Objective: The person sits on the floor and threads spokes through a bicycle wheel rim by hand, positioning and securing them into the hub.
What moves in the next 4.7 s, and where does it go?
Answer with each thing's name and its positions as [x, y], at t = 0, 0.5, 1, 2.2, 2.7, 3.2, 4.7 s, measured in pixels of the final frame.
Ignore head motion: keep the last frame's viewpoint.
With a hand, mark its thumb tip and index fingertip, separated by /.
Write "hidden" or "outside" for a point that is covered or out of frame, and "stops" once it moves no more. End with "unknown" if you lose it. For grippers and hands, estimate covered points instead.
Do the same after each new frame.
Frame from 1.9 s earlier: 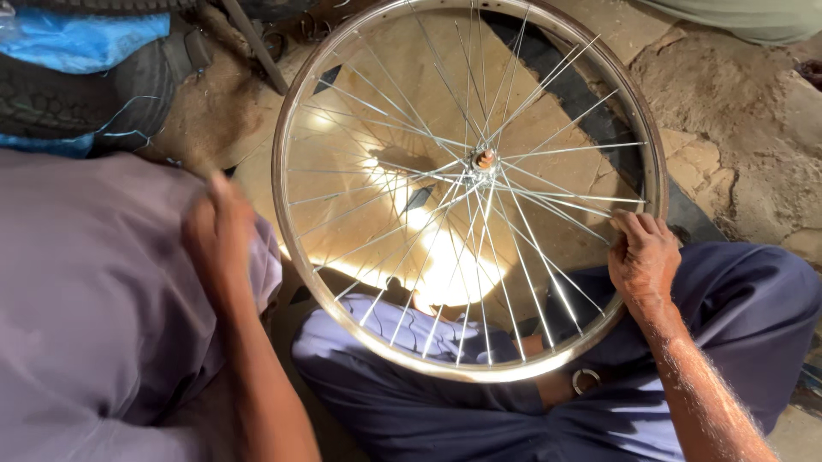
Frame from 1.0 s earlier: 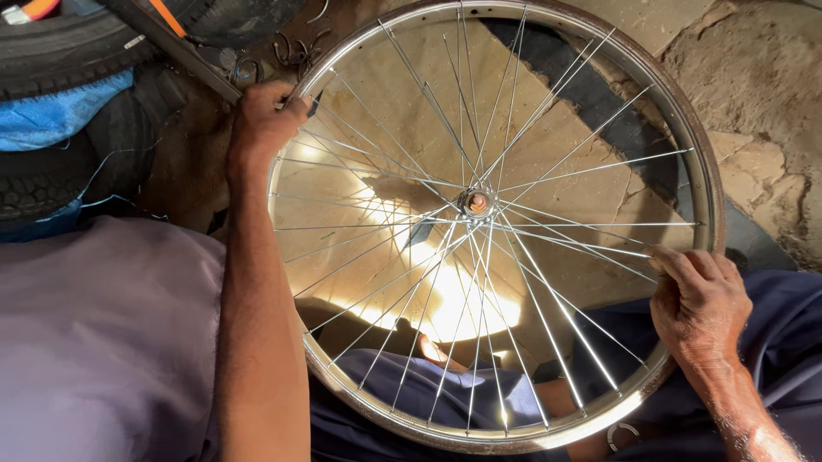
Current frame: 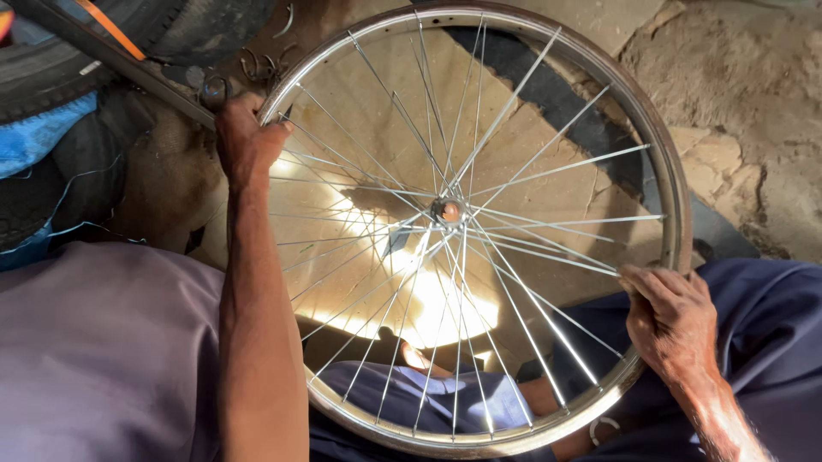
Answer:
spoked metal bicycle wheel: [460, 218] [459, 221] [450, 220] [439, 213] [419, 265] [423, 253] [422, 281]
left hand: [286, 128]/[272, 114] [297, 120]/[300, 92] [397, 72]/[405, 100] [423, 245]/[418, 230] [492, 414]/[498, 387] [493, 396]/[485, 370] [520, 346]/[523, 348]
right hand: [640, 293]/[624, 273] [639, 284]/[628, 266] [635, 288]/[620, 270] [574, 304]/[565, 300] [565, 341]/[552, 335] [526, 381]/[527, 371] [569, 388]/[571, 372]

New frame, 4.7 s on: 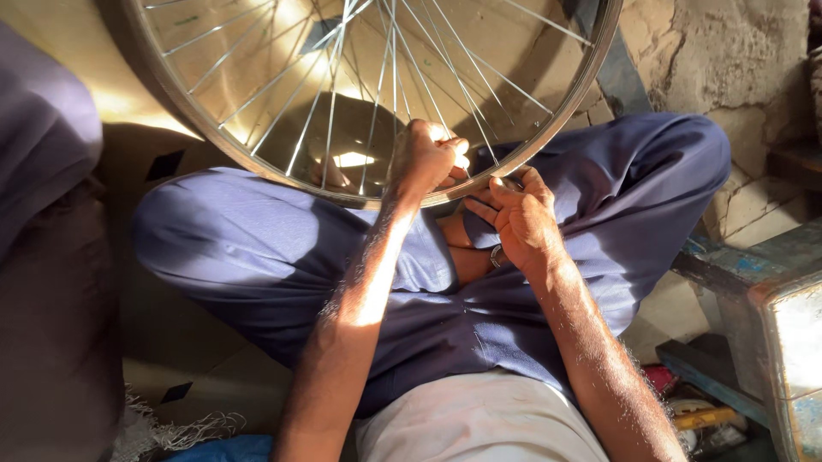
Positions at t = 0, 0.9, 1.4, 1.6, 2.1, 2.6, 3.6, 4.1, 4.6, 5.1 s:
spoked metal bicycle wheel: [372, 45] [366, 87] [375, 69] outside [401, 2] [390, 23] [361, 80] [367, 94] [365, 119] [361, 119]
left hand: [461, 139]/[460, 144] [453, 147]/[456, 152] [451, 149]/[457, 146] [457, 151]/[467, 152] [464, 162]/[463, 167] [474, 160]/[476, 173] [451, 172]/[456, 178] [445, 184]/[441, 180] [428, 174]/[421, 176] [435, 170]/[425, 170]
right hand: [496, 179]/[499, 168] [485, 186]/[485, 174] [494, 180]/[495, 166] [509, 170]/[509, 154] [614, 128]/[617, 117] [577, 157]/[588, 136] [522, 212]/[519, 200] [468, 220]/[486, 210] stops

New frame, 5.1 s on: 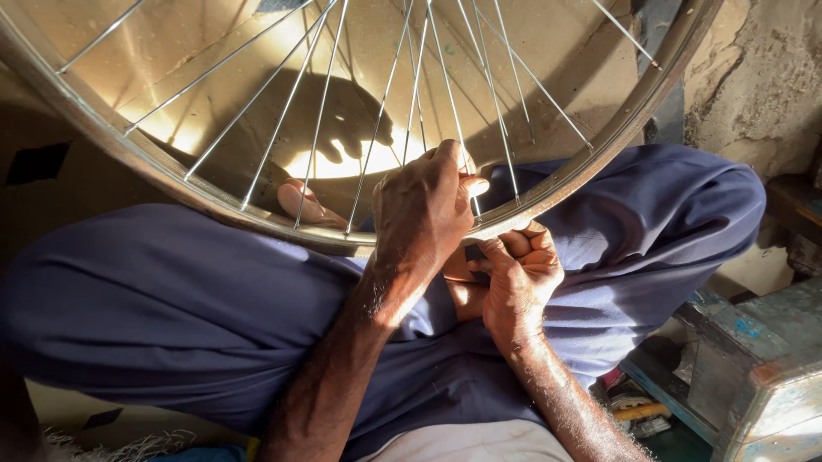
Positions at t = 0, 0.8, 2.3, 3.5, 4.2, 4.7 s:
spoked metal bicycle wheel: [366, 71] [359, 56] outside outside outside outside
left hand: [471, 174]/[458, 171] [484, 179]/[465, 175] [483, 215]/[497, 206] [480, 211]/[492, 213] [484, 216]/[499, 215] [475, 213]/[487, 216]
right hand: [489, 236]/[508, 222] [490, 234]/[507, 222] [519, 231]/[514, 218] stops

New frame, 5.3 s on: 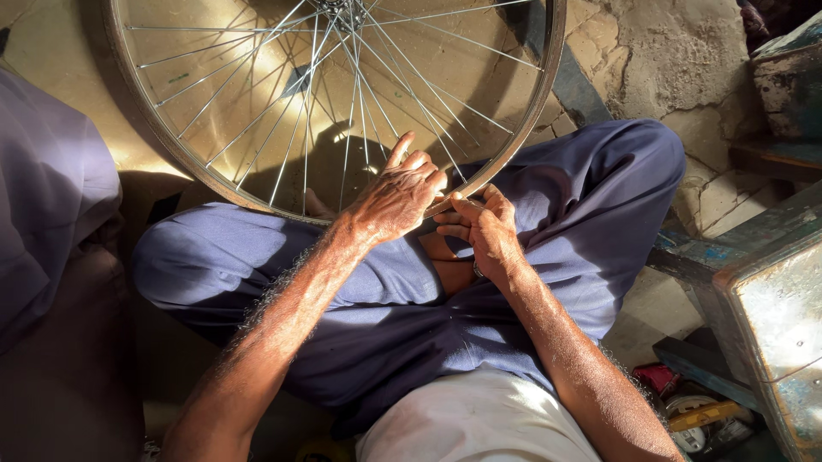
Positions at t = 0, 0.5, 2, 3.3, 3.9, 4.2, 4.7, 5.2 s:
spoked metal bicycle wheel: [339, 41] [339, 42] [333, 35] [337, 15] [345, 7] [336, 1] [330, 16] [337, 27]
left hand: [429, 195]/[436, 186] [431, 193]/[439, 190] [430, 195]/[434, 194] [425, 200]/[427, 197] [431, 80]/[428, 73] [431, 96]/[429, 92] [407, 118]/[409, 120] [416, 143]/[428, 119]
right hand: [458, 193]/[458, 192] [456, 193]/[458, 191] [456, 193]/[455, 192] [466, 197]/[473, 196] [416, 64]/[415, 56] [402, 74]/[397, 50] [410, 72]/[415, 66] [403, 71]/[405, 83]

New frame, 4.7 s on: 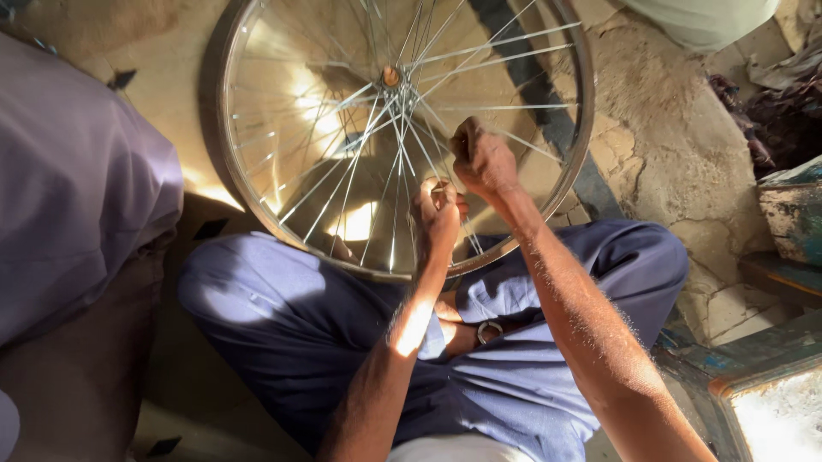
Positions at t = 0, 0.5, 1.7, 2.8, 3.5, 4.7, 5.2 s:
spoked metal bicycle wheel: [401, 90] [406, 101] [400, 81] [389, 84] [384, 75] stops
left hand: [449, 183]/[449, 184] [455, 206]/[468, 188] [468, 245]/[518, 253] [456, 119]/[460, 123] [439, 128]/[453, 135] [437, 132]/[450, 141] [434, 130]/[447, 139]
right hand: [458, 145]/[463, 141] [452, 143]/[451, 153] [515, 111]/[521, 116] [526, 183]/[509, 160] [505, 70]/[486, 76] outside [461, 24]/[449, 27]

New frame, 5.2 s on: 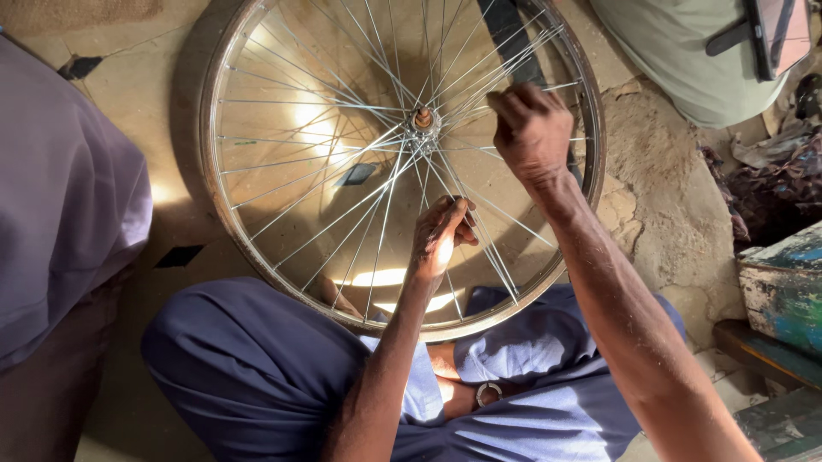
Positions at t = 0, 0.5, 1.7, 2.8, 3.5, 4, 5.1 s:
spoked metal bicycle wheel: [411, 132] [418, 134] [409, 142] [407, 156] [411, 166] [413, 182] [409, 224]
left hand: [463, 202]/[472, 209] [463, 201]/[473, 210] [443, 261]/[451, 261] [421, 297]/[411, 264] [421, 310]/[421, 302] [454, 326]/[439, 303] [455, 273]/[449, 275]
right hand: [503, 98]/[492, 99] [459, 122]/[467, 108] [464, 321]/[451, 302] [438, 315]/[439, 305] [467, 298]/[470, 292] [486, 302]/[477, 293] [474, 309]/[472, 306]

